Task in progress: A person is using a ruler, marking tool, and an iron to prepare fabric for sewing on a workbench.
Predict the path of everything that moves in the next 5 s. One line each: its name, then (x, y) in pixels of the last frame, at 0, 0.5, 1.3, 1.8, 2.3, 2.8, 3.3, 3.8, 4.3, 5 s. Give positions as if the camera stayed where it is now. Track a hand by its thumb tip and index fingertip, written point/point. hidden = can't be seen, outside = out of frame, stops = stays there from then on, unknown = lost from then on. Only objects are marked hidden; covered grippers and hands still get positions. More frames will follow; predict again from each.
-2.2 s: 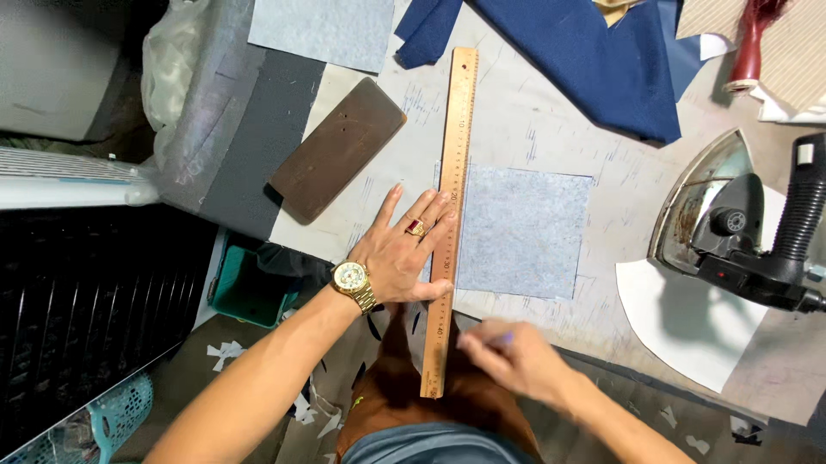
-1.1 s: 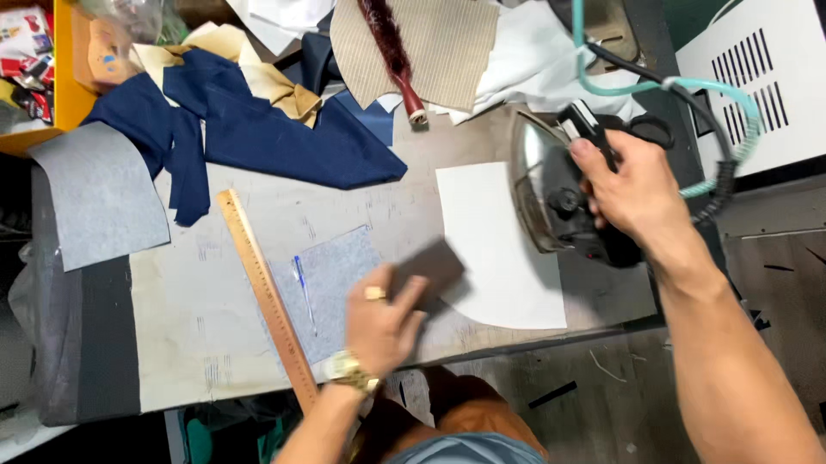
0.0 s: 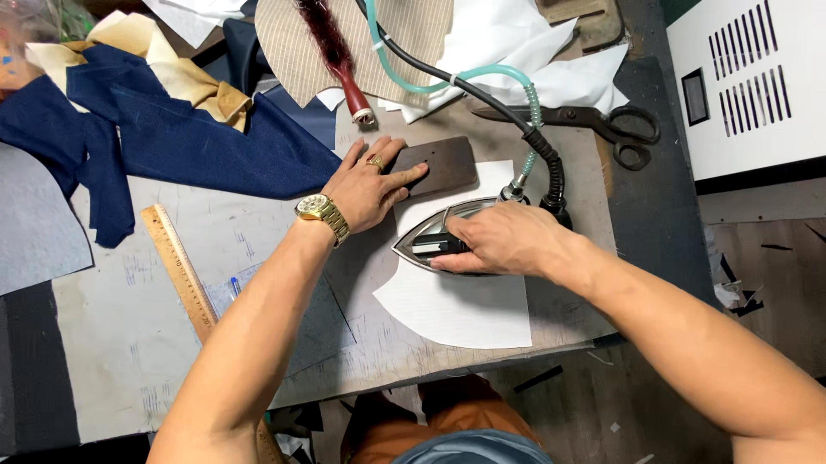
wooden ruler: (204, 326) (204, 326) (204, 326) (217, 355) (210, 348) (207, 342) stops
blue ballpoint pen: (236, 289) (236, 289) (236, 289) (254, 305) (266, 400) (262, 396) (250, 383) (258, 402) stops
steam iron: (465, 240) (474, 252) (482, 260) (470, 261) stops
brown rectangular weight block: (423, 169) (424, 171) (104, 362) (99, 369) stops
light blue fabric square: (299, 322) (299, 322) (299, 322) (299, 322) (283, 317) (283, 317) (281, 317) (279, 316) (277, 320) (271, 321)
left hand: (408, 191)/(426, 168) (411, 203)/(426, 168) (127, 390)/(89, 372) (247, 390)/(223, 347) (243, 393)/(220, 345) (241, 389)/(218, 343) stops
right hand: (436, 261)/(476, 246) (451, 280)/(491, 264) (392, 293)/(403, 287) (257, 325)/(260, 303) (260, 406)/(264, 392) (258, 397)/(257, 386) (275, 372)/(246, 343) (248, 422)/(258, 387) stops

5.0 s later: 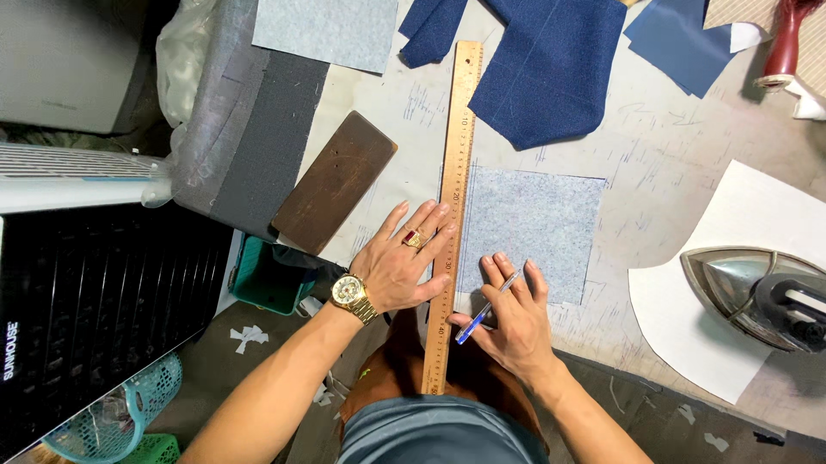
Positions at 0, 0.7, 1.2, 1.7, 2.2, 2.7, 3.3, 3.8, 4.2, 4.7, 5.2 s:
wooden ruler: (452, 218) (452, 217) (451, 217) (452, 216) (452, 217) (452, 219) (430, 204) (423, 184) (436, 199) stops
blue ballpoint pen: (488, 307) (487, 307) (487, 307) (489, 308) (513, 177) (504, 243) (554, 328) (549, 207) (679, 301) (704, 367) (729, 375)
light blue fabric square: (521, 235) (521, 235) (521, 235) (521, 234) (519, 239) (521, 229) (512, 235) (516, 247) (536, 273) (560, 295) (568, 312)
left hand: (452, 277)/(455, 225) (452, 277)/(455, 225) (451, 276)/(455, 224) (450, 275)/(455, 224) (450, 277)/(455, 225) (449, 276)/(455, 226) (427, 252)/(439, 213) (433, 251)/(429, 213) (463, 288)/(442, 222) (473, 301)/(421, 232) (473, 302)/(418, 217)
right hand: (448, 314)/(478, 292) (448, 313)/(478, 292) (448, 313)/(478, 293) (450, 313)/(480, 294) (485, 178)/(488, 169) (464, 254)/(460, 253) (524, 297)/(512, 284) (506, 212)/(514, 203) (610, 271)/(646, 265) (640, 326)/(676, 325) (670, 328)/(707, 331)

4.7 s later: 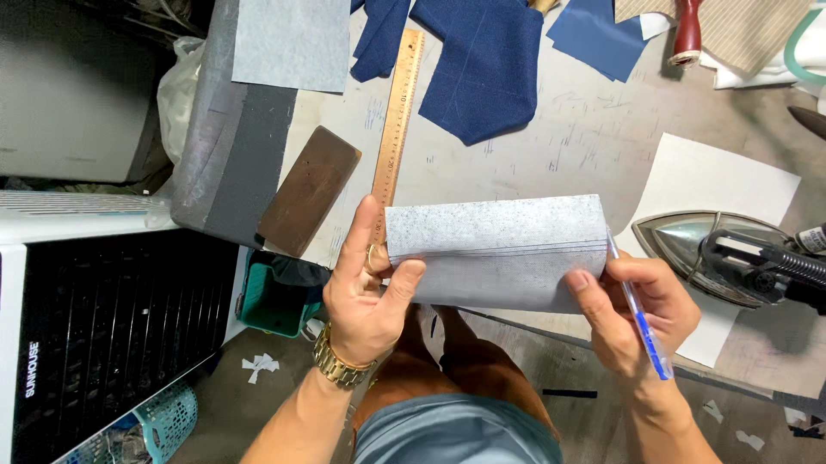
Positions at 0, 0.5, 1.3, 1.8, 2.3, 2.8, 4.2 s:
wooden ruler: (386, 178) (386, 178) (386, 178) (386, 178) (382, 184) (380, 190) (376, 202)
blue ballpoint pen: (636, 309) (652, 310) (498, 221) (491, 254) (510, 257) (466, 234) (459, 223)
steam iron: (720, 258) (720, 258) (720, 258) (720, 258) (720, 258) (720, 258) (800, 281)
light blue fabric square: (497, 255) (502, 268) (465, 247) (463, 248) (496, 217) (486, 206) (488, 208)
left hand: (416, 264)/(363, 207) (415, 264)/(359, 194) (459, 258)/(455, 234) (460, 258)/(454, 236) (381, 236)/(377, 224) (367, 247)/(363, 224) (345, 190)/(332, 165)
right hand: (577, 279)/(607, 275) (597, 275)/(627, 272) (481, 210)/(481, 203) (469, 245)/(469, 239) (495, 246)/(500, 232) (462, 244)/(457, 213) outside

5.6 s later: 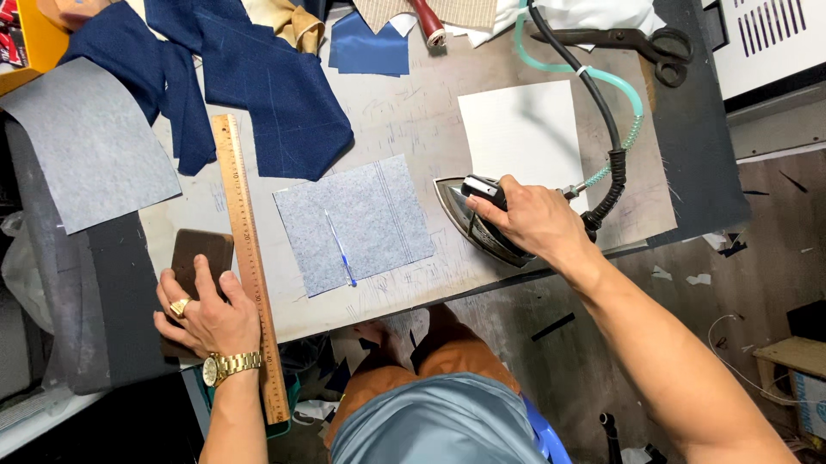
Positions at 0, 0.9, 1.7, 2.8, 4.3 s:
wooden ruler: (250, 268) (251, 268) (292, 290) (289, 274) (287, 272)
blue ballpoint pen: (339, 247) (347, 258) (358, 290) (376, 294) (412, 277)
light blue fabric square: (354, 224) (354, 224) (339, 253) stops
left hand: (222, 275)/(202, 260) (271, 333)/(253, 329) (332, 328)/(311, 299) (329, 319)/(291, 266) (327, 316)/(291, 266)
right hand: (472, 203)/(515, 204) (341, 242)/(332, 227) (336, 299)/(342, 279) (359, 291)/(361, 284) (391, 273)/(391, 268)

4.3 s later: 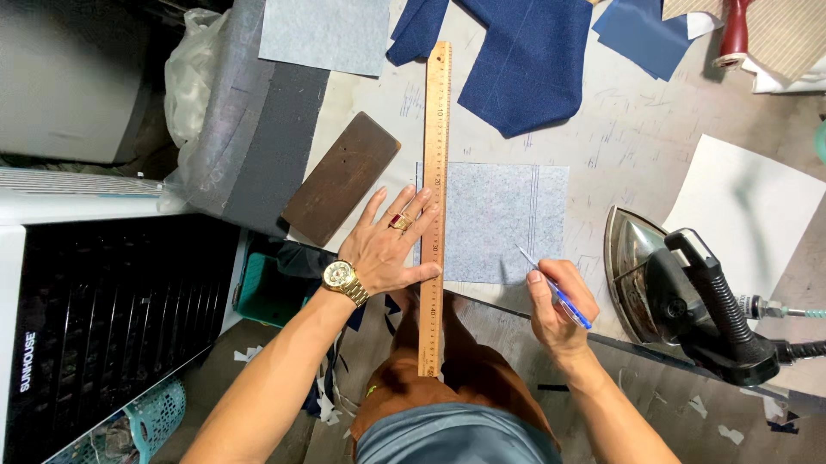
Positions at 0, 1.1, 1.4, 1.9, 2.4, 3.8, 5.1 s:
blue ballpoint pen: (554, 287) (482, 289) (486, 186) (490, 339) (467, 272) stops
right hand: (535, 271)/(536, 266) (455, 281)/(453, 273) (466, 194)/(460, 213) (467, 320)/(462, 313) (445, 277)/(454, 256) stops

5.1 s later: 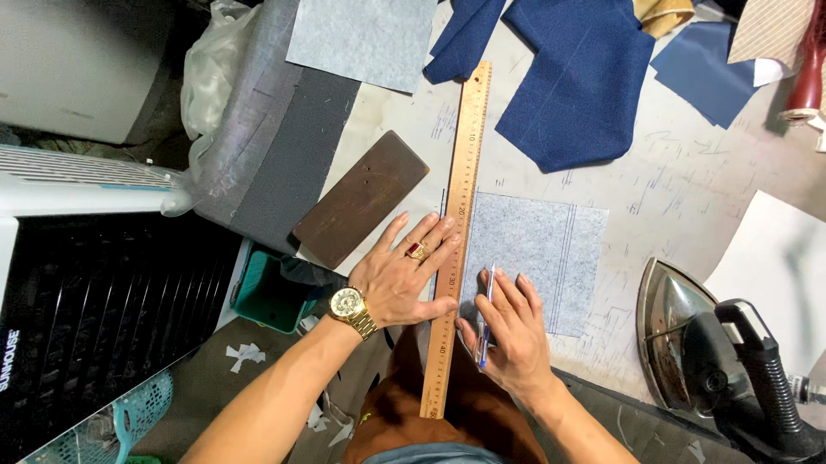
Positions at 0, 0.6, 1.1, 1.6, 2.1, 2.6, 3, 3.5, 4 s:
blue ballpoint pen: (487, 318) (486, 318) (486, 315) (486, 315) (487, 315) (486, 317) (510, 301) (516, 219) (516, 204)
right hand: (462, 318)/(475, 299) (462, 316)/(475, 299) (462, 316)/(475, 299) (462, 316)/(474, 298) (462, 316)/(475, 299) (461, 317)/(474, 300) (491, 299)/(490, 278) (497, 213)/(498, 197) (492, 207)/(485, 230)

